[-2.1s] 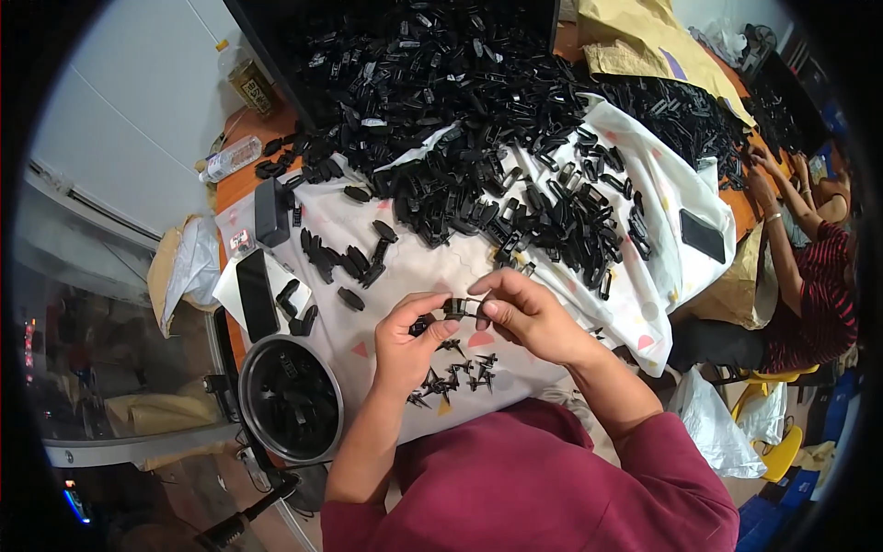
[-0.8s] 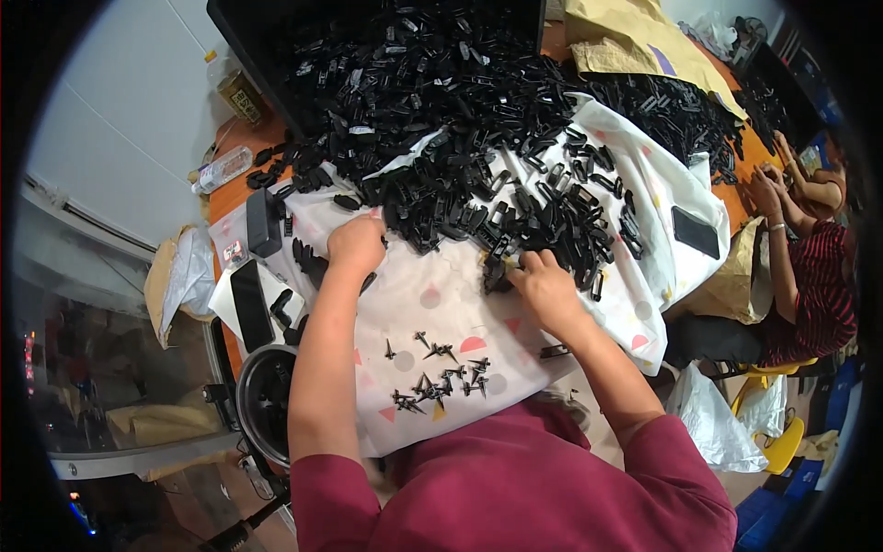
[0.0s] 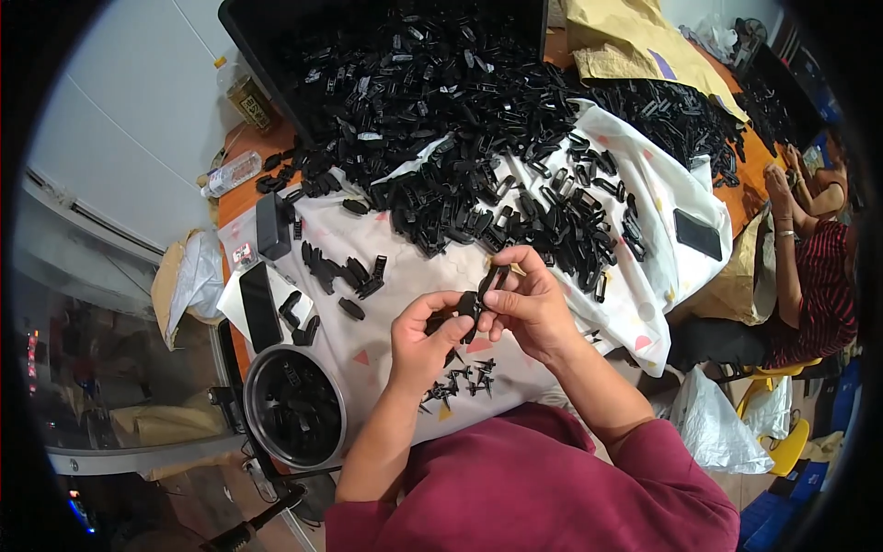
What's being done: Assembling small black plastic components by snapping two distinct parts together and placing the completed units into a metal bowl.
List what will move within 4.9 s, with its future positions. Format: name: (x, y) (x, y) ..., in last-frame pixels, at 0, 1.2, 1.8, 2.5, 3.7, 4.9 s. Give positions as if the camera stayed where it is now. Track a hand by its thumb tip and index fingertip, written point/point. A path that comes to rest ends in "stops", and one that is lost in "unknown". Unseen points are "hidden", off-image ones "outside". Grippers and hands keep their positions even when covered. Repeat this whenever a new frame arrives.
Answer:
black oval plastic shell: (468, 306) (470, 324) (444, 313) hidden hidden hidden
black slotted plastic clip: (493, 280) (490, 320) (469, 318) hidden hidden hidden
black oval plastic shell: hidden hidden hidden (388, 254) (460, 326) (351, 355)
black slotted plastic clip: hidden hidden hidden (498, 241) (482, 316) (358, 362)
left hand: (461, 315)/(460, 300) (469, 334)/(465, 312) (435, 313)/(448, 302) (390, 261)/(379, 243) (463, 339)/(455, 313) (349, 361)/(356, 364)
right hand: (491, 292)/(495, 260) (495, 312)/(508, 316) (468, 327)/(473, 324) (506, 278)/(502, 270) (497, 298)/(495, 302) (522, 312)/(525, 297)

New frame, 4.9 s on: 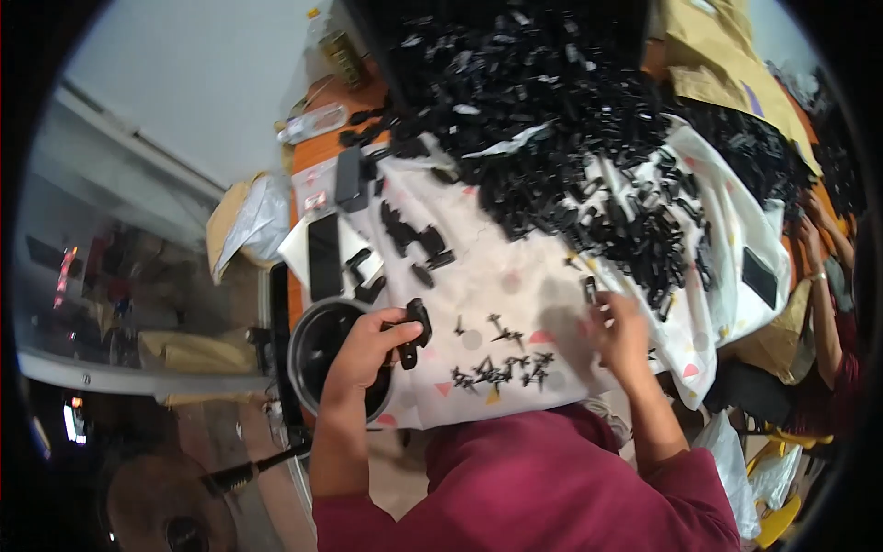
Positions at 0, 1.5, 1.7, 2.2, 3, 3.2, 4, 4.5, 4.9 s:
black oval plastic shell: (440, 259) (535, 305) (538, 310) (543, 315) hidden hidden hidden hidden hidden
black slotted plastic clip: (592, 291) (563, 306) (559, 310) (561, 324) hidden hidden hidden hidden hidden
black oval plastic shell: (422, 276) (422, 276) (422, 276) (422, 276) (469, 291) (480, 286) (481, 295) (502, 299) (507, 306)
black slotted plastic clip: hidden hidden hidden hidden hidden hidden (557, 270) (522, 295) (531, 306)
left hand: (416, 325)/(421, 330) (526, 320)/(524, 288) (528, 329)/(527, 296) (534, 319)/(536, 300) (461, 304)/(455, 289) (484, 298)/(484, 280) (488, 306)/(479, 284) (512, 320)/(499, 296) (515, 325)/(500, 297)
right hand: (593, 314)/(598, 300) (561, 321)/(561, 292) (562, 323)/(562, 297) (551, 332)/(552, 306) (645, 234)/(648, 221) (633, 248)/(635, 223) (567, 279)/(565, 263) (530, 298)/(525, 273) (542, 318)/(538, 294)

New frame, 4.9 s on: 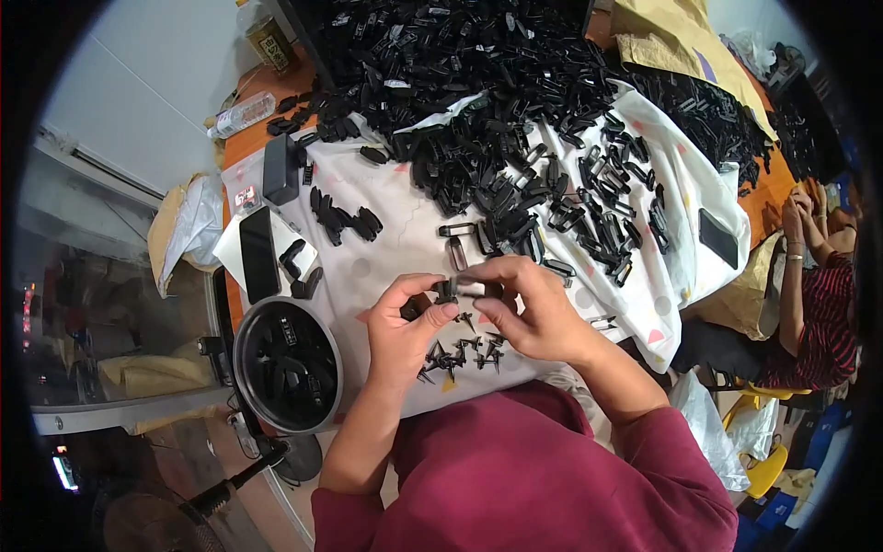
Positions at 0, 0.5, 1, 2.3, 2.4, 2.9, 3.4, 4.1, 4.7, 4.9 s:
black oval plastic shell: (446, 290) (454, 303) (436, 268) hidden hidden hidden hidden hidden hidden hidden
black slotted plastic clip: (472, 287) (474, 302) (452, 275) hidden hidden hidden hidden hidden hidden hidden
black oval plastic shell: hidden hidden hidden (363, 224) (373, 227) (461, 261) (460, 271) hidden hidden hidden
black slotted plastic clip: (457, 254) (457, 254) (457, 254) (464, 254) (471, 251) (483, 267) (477, 273) hidden hidden hidden
black oval plastic shell: hidden hidden hidden hidden hidden (339, 261) (339, 261) (339, 261) (386, 256) (452, 287)
black slotted plastic clip: hidden hidden hidden hidden hidden hidden hidden (465, 261) (482, 257) (489, 258)
left hand: (458, 308)/(439, 280) (463, 317)/(451, 287) (414, 248)/(430, 254) (354, 247)/(361, 246) (359, 241)/(359, 240) (477, 289)/(455, 253) (476, 285)/(464, 255) (301, 333)/(292, 323) (390, 271)/(377, 259) (462, 300)/(459, 265)
right hand: (486, 299)/(478, 273) (493, 319)/(478, 293) (466, 279)/(471, 270) (473, 255)/(469, 248) (478, 258)/(476, 244) (494, 277)/(487, 249) (496, 291)/(484, 266) (472, 275)/(475, 246) (485, 262)/(487, 246) (496, 268)/(497, 242)

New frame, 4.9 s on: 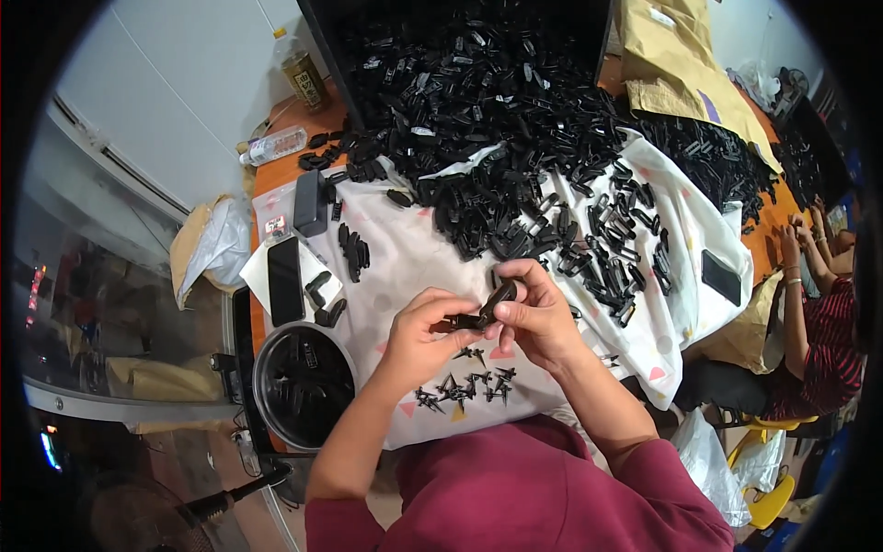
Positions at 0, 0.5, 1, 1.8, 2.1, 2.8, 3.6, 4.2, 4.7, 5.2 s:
black slotted plastic clip: (498, 298) (485, 328) (490, 329) hidden hidden hidden hidden hidden hidden hidden
black oval plastic shell: hidden hidden hidden (341, 231) (431, 271) (454, 298) (457, 324) (461, 316) (465, 329) (470, 318)
black slotted plastic clip: hidden hidden hidden hidden hidden (499, 312) (491, 312) (484, 312) (484, 330) (485, 328)
left hand: (473, 335)/(472, 304) (472, 347)/(460, 313) (472, 338)/(444, 299) (355, 253)/(350, 250) (422, 277)/(414, 271) (459, 310)/(457, 291) (460, 328)/(455, 314) (466, 329)/(457, 307) (468, 341)/(463, 316) (453, 305)/(465, 305)
right hand: (504, 307)/(506, 284) (499, 318)/(501, 319) (485, 337)/(495, 324) (550, 306)/(553, 301) (516, 307)/(525, 298) (517, 314)/(517, 294) (498, 308)/(498, 298) (491, 319)/(481, 303) (503, 343)/(484, 323) (482, 342)/(483, 326)

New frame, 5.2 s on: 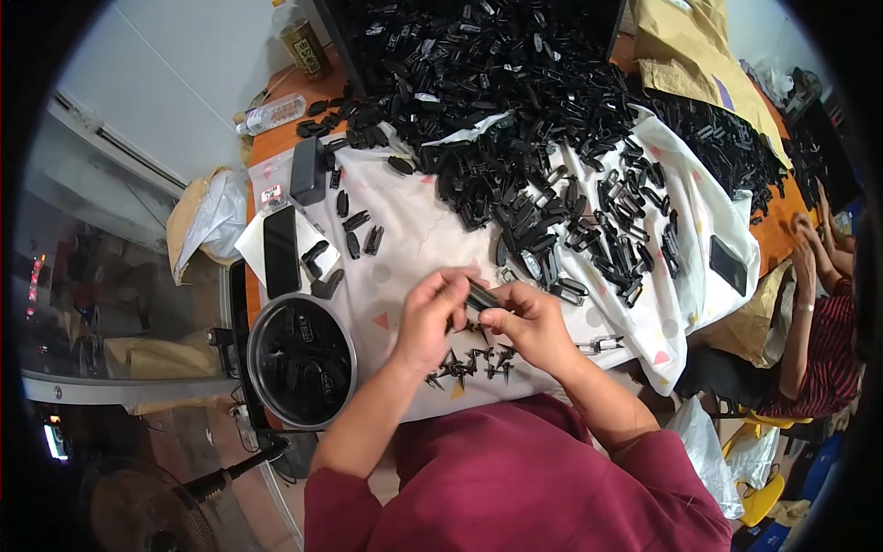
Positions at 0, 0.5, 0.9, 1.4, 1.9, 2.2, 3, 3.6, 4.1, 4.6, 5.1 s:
black oval plastic shell: (374, 240) (417, 252) (452, 272) (482, 296) (492, 293) (489, 304) (466, 323) hidden hidden hidden hidden
black slotted plastic clip: hidden hidden (482, 287) (500, 295) (515, 294) (508, 303) (489, 326) hidden hidden hidden hidden
black oval plastic shell: (356, 221) (356, 221) (356, 221) (356, 221) (356, 221) (356, 221) (356, 221) (358, 219) (454, 267) (492, 313) (494, 322)
black slotted plastic clip: hidden hidden hidden hidden hidden hidden hidden hidden (558, 288) (515, 304) (511, 320)
left hand: (457, 277)/(470, 277) (405, 261)/(396, 247) (448, 290)/(441, 258) (477, 308)/(475, 277) (484, 308)/(485, 276) (487, 320)/(487, 289) (452, 333)/(460, 307) (348, 228)/(349, 223) (454, 279)/(458, 254) (491, 326)/(485, 298) (501, 336)/(488, 311)
right hand: (486, 317)/(487, 300) (506, 289)/(511, 274) (490, 282)/(478, 272) (511, 281)/(501, 283) (530, 282)/(521, 282) (517, 290)/(517, 295) (486, 345)/(485, 319) (551, 291)/(550, 281) (555, 311)/(569, 301) (529, 279)/(510, 272) (525, 300)/(528, 310)

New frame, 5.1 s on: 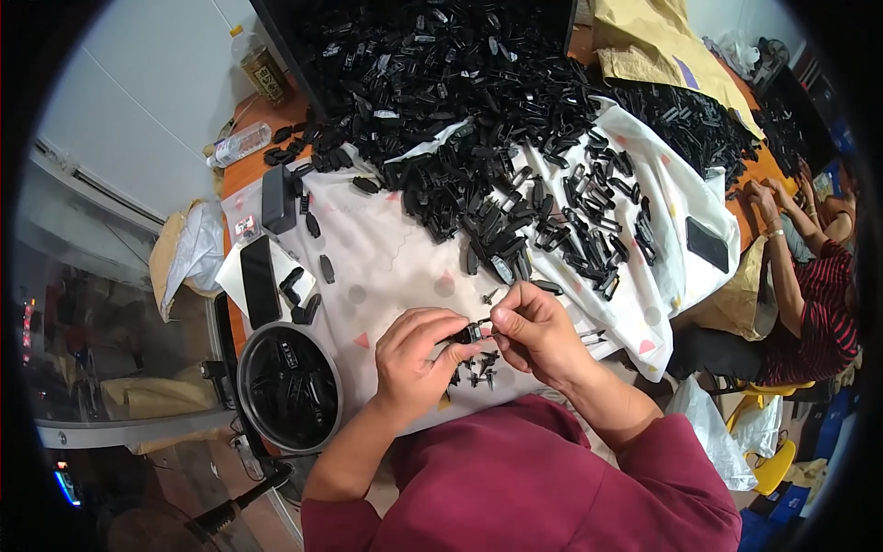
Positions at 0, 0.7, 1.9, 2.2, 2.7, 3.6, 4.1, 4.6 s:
black oval plastic shell: (466, 333) (468, 305) hidden hidden hidden hidden hidden hidden
black oval plastic shell: (312, 225) (312, 225) (450, 293) (460, 301) (460, 315) (425, 329) hidden hidden
black slotted plastic clip: hidden hidden (475, 296) (491, 293) (484, 313) (468, 323) hidden hidden
left hand: (476, 345)/(459, 322) (459, 302)/(471, 290) (456, 303)/(442, 267) (469, 315)/(447, 279) (470, 331)/(452, 304) (425, 329)/(434, 304) (305, 293)/(299, 281) (381, 282)/(383, 274)
right hand: (495, 308)/(500, 317) (489, 320)/(492, 316) (477, 307)/(474, 287) (494, 312)/(488, 285) (502, 327)/(488, 304) (458, 338)/(455, 315) (343, 288)/(344, 281) (483, 252)/(494, 244)

